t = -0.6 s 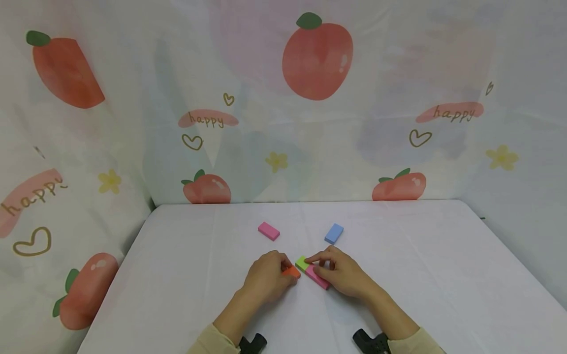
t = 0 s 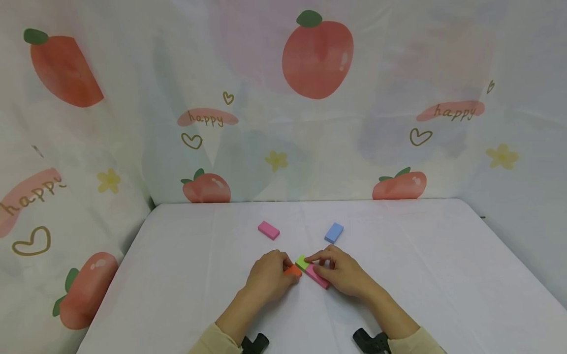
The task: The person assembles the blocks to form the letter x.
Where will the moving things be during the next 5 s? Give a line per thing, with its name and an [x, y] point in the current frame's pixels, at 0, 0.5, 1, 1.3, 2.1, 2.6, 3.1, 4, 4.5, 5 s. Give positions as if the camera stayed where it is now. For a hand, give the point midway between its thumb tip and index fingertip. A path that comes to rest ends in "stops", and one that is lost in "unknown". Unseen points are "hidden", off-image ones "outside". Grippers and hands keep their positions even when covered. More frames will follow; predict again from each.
left hand: [304, 273] [305, 273] [306, 273] [306, 273] [307, 268] [309, 262] stops

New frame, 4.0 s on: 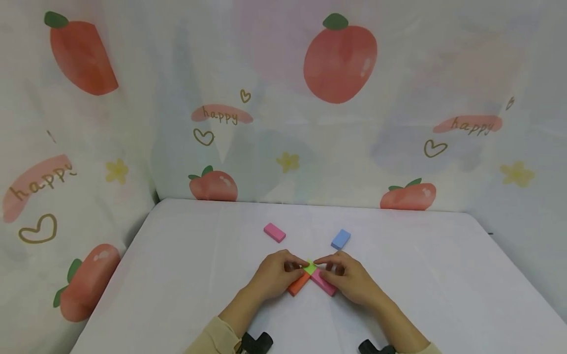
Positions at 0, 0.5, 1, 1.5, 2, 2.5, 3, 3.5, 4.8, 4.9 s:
right hand: [327, 268] [330, 266] [332, 262] [333, 259] [338, 251] [343, 243] [348, 238] stops

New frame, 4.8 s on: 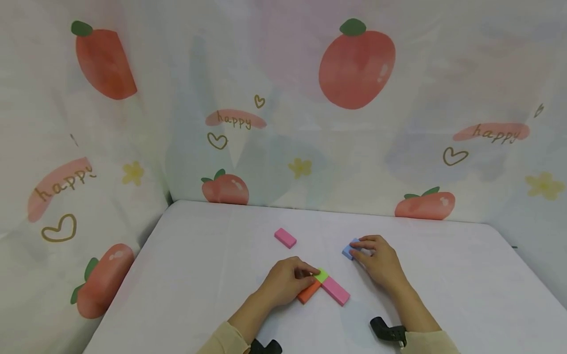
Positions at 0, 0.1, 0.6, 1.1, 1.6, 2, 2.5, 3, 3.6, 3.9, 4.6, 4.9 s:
blue block: [352, 249] [351, 249] [350, 250] [349, 251] [348, 251] [347, 252] [346, 252] [346, 252] [346, 254] stops
right hand: [361, 248] [360, 248] [359, 249] [357, 250] [356, 251] [356, 251] [355, 252] [355, 252] [354, 253] [353, 253] stops

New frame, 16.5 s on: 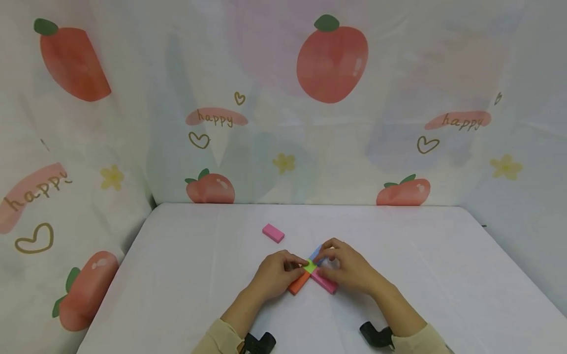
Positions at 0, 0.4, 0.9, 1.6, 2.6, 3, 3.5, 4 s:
left hand: [316, 267] [315, 267] [315, 267] [315, 266] [315, 265] [314, 262] [309, 258] [301, 249]

